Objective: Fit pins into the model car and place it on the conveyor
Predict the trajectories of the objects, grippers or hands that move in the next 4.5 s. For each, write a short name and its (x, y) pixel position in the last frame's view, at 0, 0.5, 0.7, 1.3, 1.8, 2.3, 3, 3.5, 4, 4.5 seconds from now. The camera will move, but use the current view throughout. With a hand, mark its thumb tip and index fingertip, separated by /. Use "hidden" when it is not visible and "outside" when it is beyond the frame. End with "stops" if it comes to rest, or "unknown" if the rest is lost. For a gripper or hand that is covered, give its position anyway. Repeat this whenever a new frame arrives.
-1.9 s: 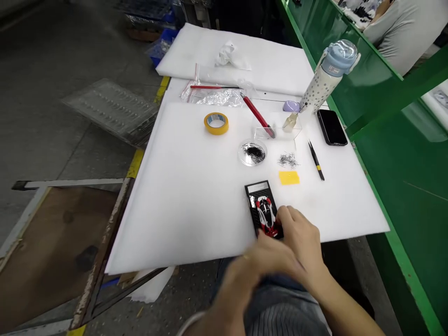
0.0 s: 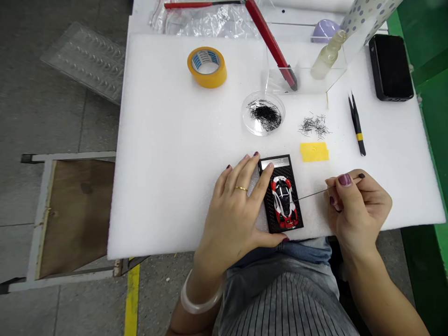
thin glue applicator needle: (327, 189) (381, 62) outside (353, 28) stops
left hand: (283, 232)/(271, 166) (275, 232)/(272, 167) (275, 231)/(272, 168) (275, 228)/(273, 168) (275, 230)/(274, 167) (276, 229)/(274, 167) (276, 227)/(274, 168) (278, 228)/(274, 168) (279, 228)/(274, 168) (281, 214)/(268, 167)

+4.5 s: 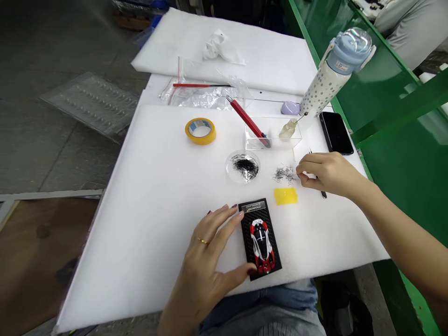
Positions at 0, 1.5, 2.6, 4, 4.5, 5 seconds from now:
tiny black pin: (297, 176) (272, 230) (288, 195) (277, 242) (268, 248) (267, 247)
left hand: (253, 261)/(242, 216) (268, 241)/(281, 242) (259, 279)/(253, 213) (268, 271)/(250, 218) (271, 275)/(250, 217) (272, 267)/(250, 217)
right hand: (303, 169)/(300, 176) (288, 237)/(277, 243) (297, 194)/(291, 199) (285, 244)/(278, 242) (274, 249)/(266, 251) (274, 249)/(265, 250)

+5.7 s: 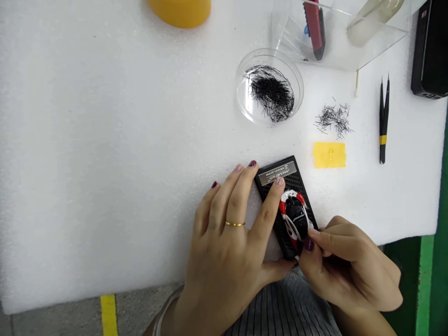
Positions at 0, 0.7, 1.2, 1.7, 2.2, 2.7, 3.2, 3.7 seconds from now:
red and white model car on black base: (288, 207) (333, 246) (334, 248) (351, 241) hidden hidden hidden hidden
right hand: (311, 230)/(305, 237) (381, 220)/(344, 219) (378, 224)/(336, 230) (373, 261)/(370, 225) unknown

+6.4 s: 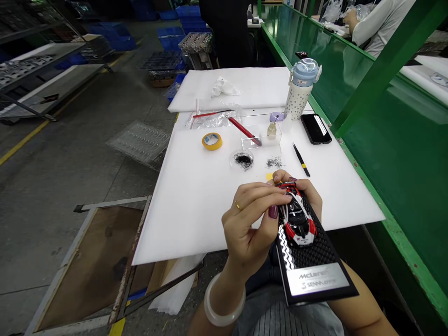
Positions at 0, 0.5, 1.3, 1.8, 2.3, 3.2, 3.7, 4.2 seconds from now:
red and white model car on black base: hidden hidden (300, 222) (306, 225) (298, 220) (420, 219) stops
left hand: (273, 203)/(294, 203) (271, 203)/(291, 202) (274, 290)/(282, 276) (296, 275)/(298, 295) (280, 245)/(285, 257) (275, 200)/(270, 207) (269, 207)/(268, 208) (257, 210)/(257, 194)

